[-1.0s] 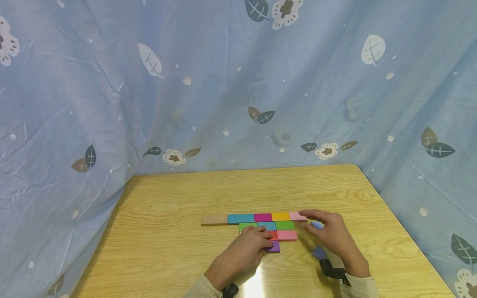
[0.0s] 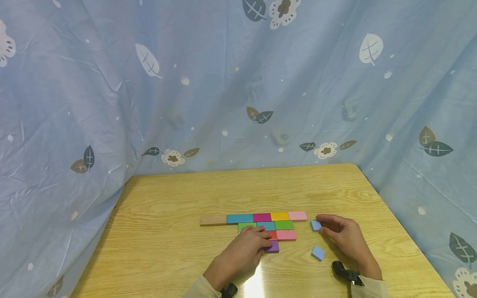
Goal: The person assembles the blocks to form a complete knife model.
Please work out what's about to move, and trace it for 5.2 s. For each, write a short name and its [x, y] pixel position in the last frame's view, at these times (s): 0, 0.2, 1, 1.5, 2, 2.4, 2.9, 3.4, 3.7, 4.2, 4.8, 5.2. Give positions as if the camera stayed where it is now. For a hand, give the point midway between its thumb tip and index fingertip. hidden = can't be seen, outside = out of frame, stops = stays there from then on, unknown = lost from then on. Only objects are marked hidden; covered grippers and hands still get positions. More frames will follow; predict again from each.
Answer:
small light blue square block: [316, 225] [316, 223] [298, 223] stops
small light blue square block: [318, 253] [318, 253] [318, 253] [318, 253] [318, 253] [318, 253] [318, 253] [325, 264] [326, 265] [311, 249] [287, 244] [284, 245]
right hand: [320, 224] [320, 222] [302, 223] [300, 224] [300, 225] [300, 223] [310, 243] [326, 261] [328, 265] [314, 250] [290, 246] [287, 246]

